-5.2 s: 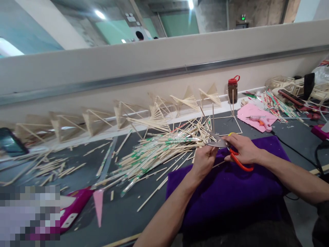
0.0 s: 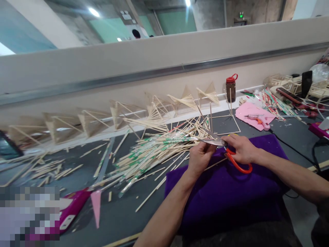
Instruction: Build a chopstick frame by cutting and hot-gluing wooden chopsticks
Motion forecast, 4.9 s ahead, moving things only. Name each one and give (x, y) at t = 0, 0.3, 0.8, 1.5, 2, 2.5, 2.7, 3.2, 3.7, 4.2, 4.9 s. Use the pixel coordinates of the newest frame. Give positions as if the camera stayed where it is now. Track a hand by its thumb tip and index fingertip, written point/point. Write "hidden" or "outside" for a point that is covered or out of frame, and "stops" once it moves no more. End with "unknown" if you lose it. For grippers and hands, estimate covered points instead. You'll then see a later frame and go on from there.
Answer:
left hand: (215, 145)/(214, 149) (214, 144)/(212, 151) (214, 144)/(214, 156) (215, 144)/(214, 149) (214, 144)/(215, 157) (215, 145)/(214, 156) (215, 145)/(215, 154) (214, 144)/(215, 153) (215, 146)/(215, 158) stops
right hand: (227, 154)/(220, 142) (226, 154)/(219, 142) (222, 161)/(218, 143) (228, 154)/(220, 143) (223, 160)/(217, 142) (227, 156)/(219, 144) (229, 154)/(219, 143) (223, 159)/(218, 140) (224, 160)/(218, 143) (227, 154)/(219, 143) (223, 161)/(218, 142)

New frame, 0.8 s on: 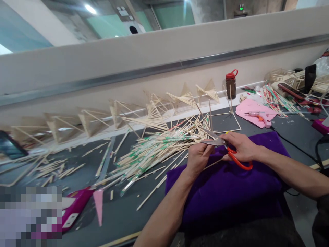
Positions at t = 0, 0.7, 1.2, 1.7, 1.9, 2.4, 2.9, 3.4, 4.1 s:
left hand: (214, 142)/(214, 155) (215, 143)/(214, 148) (214, 143)/(215, 155) (215, 143)/(214, 155) (215, 143)/(215, 152) (214, 143)/(216, 151) (215, 144)/(215, 157) stops
right hand: (223, 159)/(218, 141) (228, 152)/(220, 141) (224, 158)/(217, 140) (227, 154)/(219, 142) (229, 152)/(219, 141) (223, 157)/(218, 139) (224, 158)/(218, 141) (228, 152)/(219, 141) (224, 159)/(218, 140)

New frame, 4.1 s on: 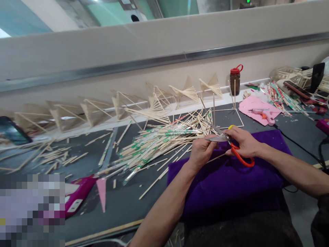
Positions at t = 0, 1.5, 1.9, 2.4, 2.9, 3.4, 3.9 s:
scissors with red and yellow handles: (229, 141) (242, 120) (241, 121) (256, 110) (250, 112) (247, 112) (247, 113)
wooden chopstick: (215, 137) (227, 146) (227, 149) (217, 121) (224, 123) stops
wooden chopstick: (216, 158) (230, 150) (229, 151) (222, 127) (228, 126) stops
left hand: (217, 139)/(218, 149) (229, 148)/(231, 145) (228, 151)/(227, 152) (218, 113)/(216, 111) (227, 118)/(225, 117) (228, 114)/(225, 116) (228, 115)/(225, 117)
right hand: (225, 155)/(220, 136) (230, 127)/(229, 118) (227, 130)/(226, 120) (240, 113)/(238, 108) (234, 121)/(233, 112) (234, 123)/(232, 113) (233, 123)/(232, 114)

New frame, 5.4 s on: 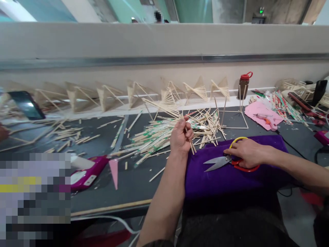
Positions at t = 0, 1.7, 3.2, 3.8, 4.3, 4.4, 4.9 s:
wooden chopstick: (188, 136) (188, 138) (192, 136) (209, 126) (206, 133) stops
wooden chopstick: (190, 139) (189, 141) (193, 140) (210, 128) (207, 135) stops
left hand: (187, 116)/(188, 119) (190, 118)/(192, 119) (193, 118)/(194, 120) (214, 128)/(213, 132) (205, 133)/(203, 135) stops

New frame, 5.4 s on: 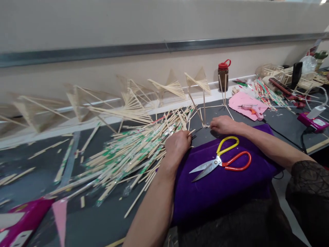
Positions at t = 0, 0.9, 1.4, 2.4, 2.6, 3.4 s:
wooden chopstick: (190, 134) (189, 135) (188, 134) (201, 122) (212, 117) (216, 121)
wooden chopstick: (191, 137) (190, 138) (189, 138) (202, 125) (211, 120) (218, 121)
left hand: (189, 135)/(188, 139) (189, 135)/(188, 139) (189, 135)/(187, 140) (209, 121)/(208, 135) (214, 120)/(216, 120) (216, 131)/(220, 131)
right hand: (212, 128)/(211, 130) (214, 127)/(210, 128) (210, 129)/(210, 130) (200, 119)/(197, 123) (212, 104)/(212, 110) (217, 124)/(219, 129)

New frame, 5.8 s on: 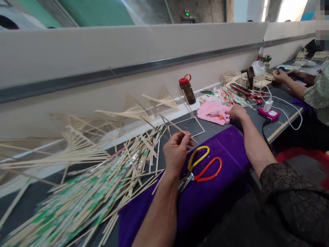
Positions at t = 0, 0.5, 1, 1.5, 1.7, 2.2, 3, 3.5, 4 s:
wooden chopstick: (179, 129) (180, 128) (187, 128) (186, 140) (138, 168) (167, 159) (180, 139) (197, 124) (193, 121)
wooden chopstick: (183, 134) (184, 133) (190, 132) (187, 146) (154, 179) (169, 165) (183, 147) (198, 127) (195, 123)
left hand: (190, 135)/(189, 135) (192, 135)/(192, 136) (196, 135)/(196, 137) (192, 146)/(191, 151) (148, 166)/(150, 169) (165, 171)/(168, 174) (184, 148)/(182, 150) (202, 130)/(200, 132) (201, 136)/(202, 137)

